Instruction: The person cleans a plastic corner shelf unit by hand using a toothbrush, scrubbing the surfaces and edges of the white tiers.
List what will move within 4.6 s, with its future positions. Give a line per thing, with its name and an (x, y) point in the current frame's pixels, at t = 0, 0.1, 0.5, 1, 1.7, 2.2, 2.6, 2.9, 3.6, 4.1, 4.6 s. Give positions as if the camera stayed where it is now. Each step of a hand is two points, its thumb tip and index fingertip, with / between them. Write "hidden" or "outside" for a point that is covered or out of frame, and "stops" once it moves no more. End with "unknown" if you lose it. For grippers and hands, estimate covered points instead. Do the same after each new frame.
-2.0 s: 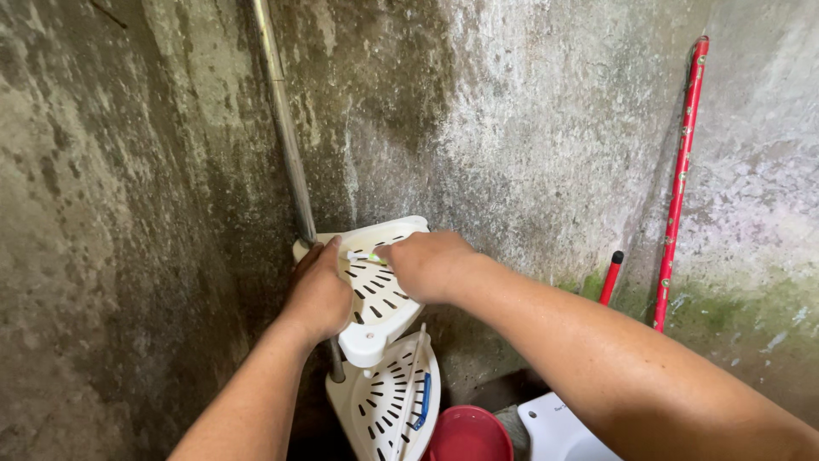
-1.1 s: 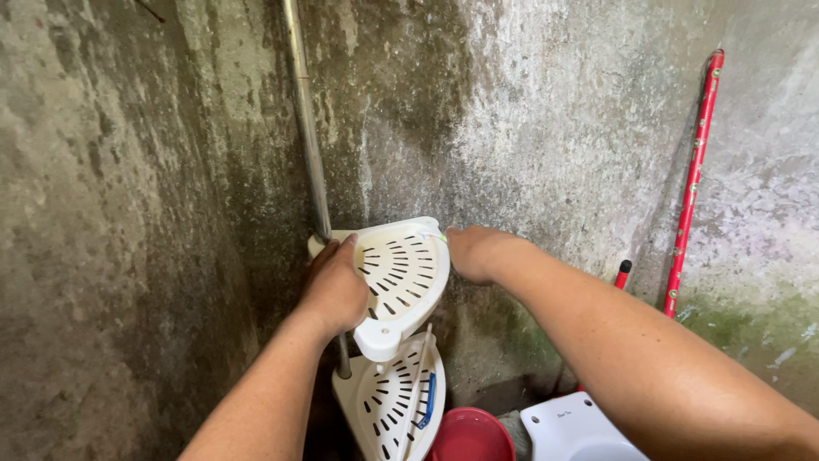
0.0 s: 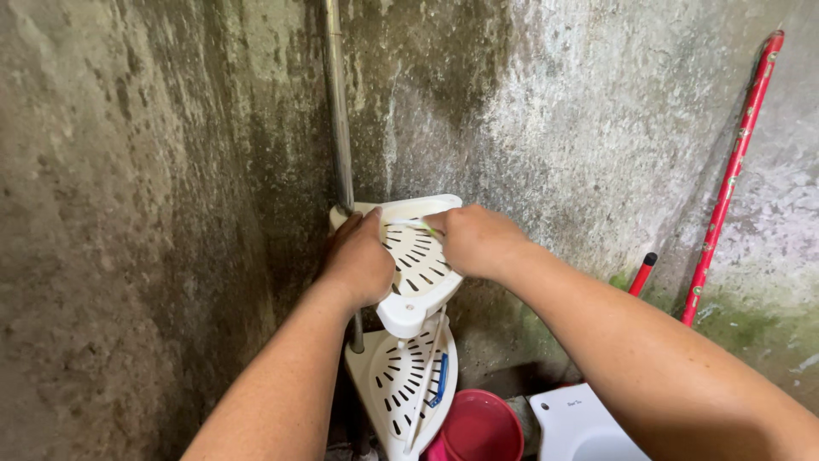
white and green toothbrush: (425, 227) (448, 221) (431, 227) (430, 229) (445, 227) (423, 238) (414, 239) (412, 237) (400, 262) (411, 268) (422, 246)
left hand: (375, 257)/(376, 209) (373, 259)/(372, 208) (375, 255)/(374, 208) (373, 260)/(374, 209) (370, 259)/(373, 209) (373, 253)/(372, 203) (342, 256)/(342, 218) (347, 261)/(337, 227) (354, 254)/(352, 234) (343, 267)/(343, 255) (398, 303)/(364, 257)
right hand: (450, 242)/(428, 226) (461, 236)/(447, 222) (454, 248)/(442, 235) (453, 246)/(442, 232) (463, 235)/(455, 232) (440, 241)/(438, 238) (432, 244)/(426, 235) (431, 245)/(419, 234) (417, 263)/(415, 259) (425, 269)/(422, 261) (437, 252)/(432, 246)

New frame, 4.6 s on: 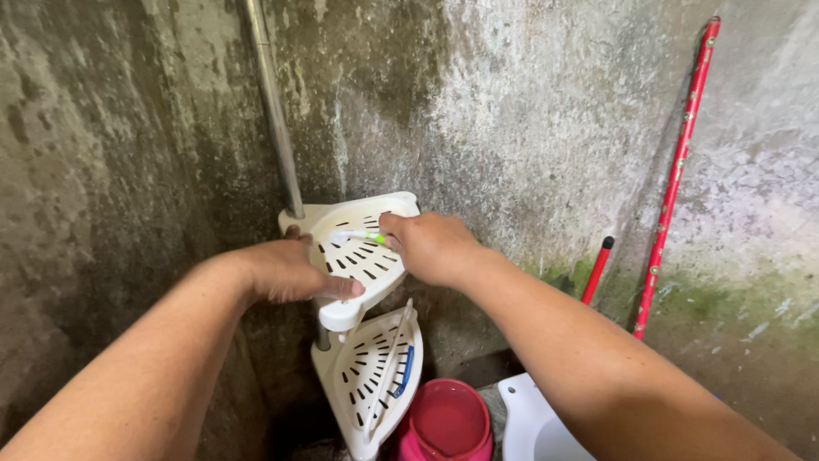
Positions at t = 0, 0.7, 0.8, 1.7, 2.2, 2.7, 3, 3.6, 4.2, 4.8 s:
white and green toothbrush: (379, 238) (404, 230) (392, 238) (391, 230) (410, 235) (400, 231) (424, 221) (431, 228) (416, 225) (427, 246)
left hand: (356, 294)/(326, 253) (367, 304)/(329, 250) (374, 300)/(340, 248) (378, 301)/(326, 243) (385, 287)/(315, 237) (380, 277)/(324, 233) (368, 278)/(325, 234) (365, 282)/(324, 240) (358, 280)/(318, 246) (358, 276)/(322, 249)
right hand: (393, 243)/(390, 237) (411, 230)/(409, 229) (405, 239)/(402, 237) (406, 238)/(397, 224) (424, 234)/(418, 230) (415, 234)/(409, 230) (437, 223)/(427, 221) (457, 235)/(436, 218) (436, 227)/(421, 213) (453, 253)/(435, 241)

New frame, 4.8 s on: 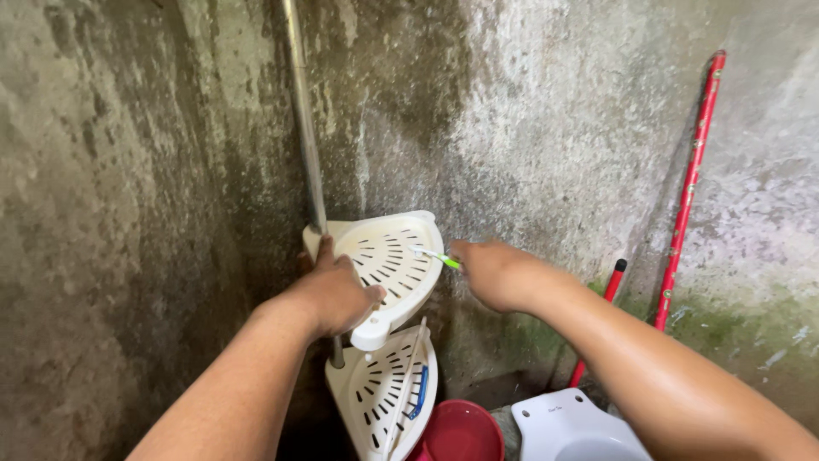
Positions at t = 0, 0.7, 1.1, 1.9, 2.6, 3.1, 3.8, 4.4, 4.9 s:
white and green toothbrush: (449, 261) (446, 277) (445, 249) (438, 268) (422, 250) (422, 239) (374, 273) (377, 270) (386, 286)
left hand: (379, 290)/(342, 262) (375, 279)/(347, 257) (373, 286)/(348, 264) (363, 298)/(353, 300) (361, 301)/(352, 289) (333, 286)/(326, 268) (313, 290)/(321, 288) (329, 313)/(318, 316) (378, 357)/(354, 307)
right hand: (476, 269)/(456, 257) (473, 285)/(457, 276) (464, 256)/(452, 248) (456, 276)/(447, 271) (442, 261)/(429, 248) (437, 249)/(429, 242) (408, 286)/(381, 264) (397, 269)/(392, 267) (405, 291)/(389, 286)

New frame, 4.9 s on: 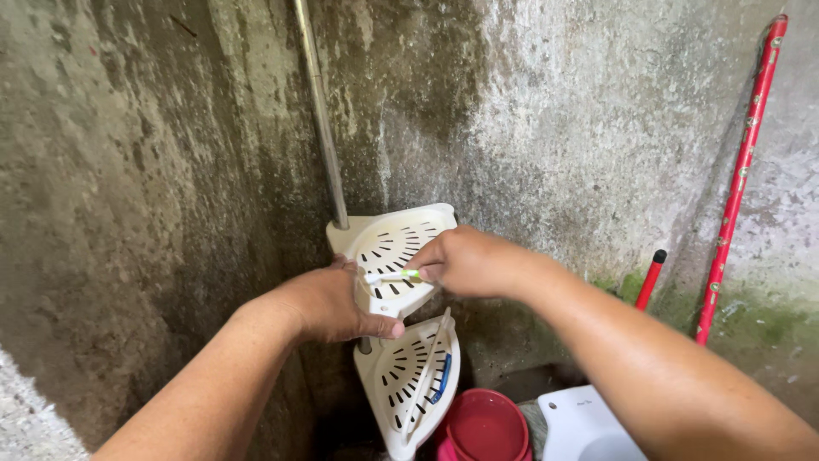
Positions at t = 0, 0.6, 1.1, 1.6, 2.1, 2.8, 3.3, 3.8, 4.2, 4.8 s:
white and green toothbrush: (408, 274) (419, 284) (438, 259) (437, 271) (425, 282) (462, 252) (459, 245) (446, 264) (434, 264) (438, 277)
left hand: (398, 338)/(379, 293) (383, 344)/(366, 311) (387, 341)/(368, 308) (389, 343)/(363, 308) (401, 329)/(361, 307) (401, 327)/(371, 298) (405, 327)/(371, 303) (406, 331)/(370, 308) (407, 328)/(375, 305) (413, 316)/(368, 301)
right hand: (425, 278)/(411, 274) (420, 296)/(394, 280) (471, 270)/(428, 248) (460, 280)/(430, 265) (450, 288)/(423, 273) (483, 261)/(459, 251) (489, 255)/(461, 241) (477, 282)/(446, 257) (453, 278)/(428, 257) (459, 287)/(437, 267)

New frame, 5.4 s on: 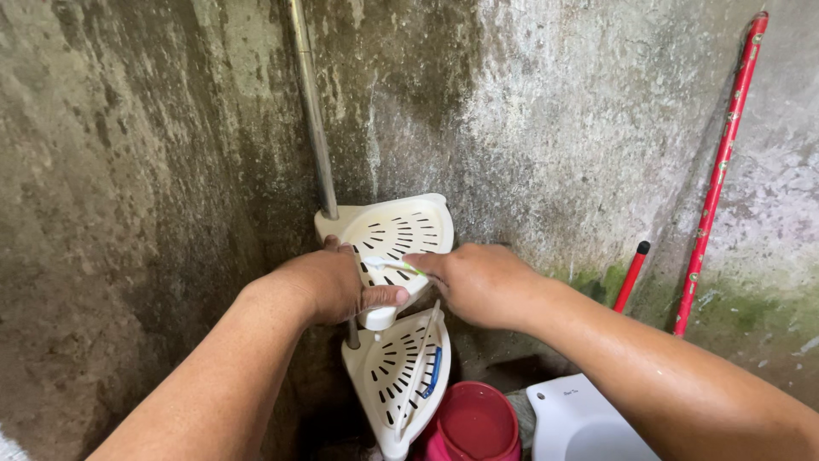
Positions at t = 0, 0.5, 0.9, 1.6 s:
white and green toothbrush: (411, 268) (403, 269) (395, 266) (409, 251)
left hand: (406, 301)/(370, 288) (407, 299)/(361, 284) (406, 300)/(375, 274) (411, 300)/(360, 264)
right hand: (440, 280)/(413, 262) (433, 281)/(406, 262) (412, 274)/(391, 258) (421, 248)/(419, 250)

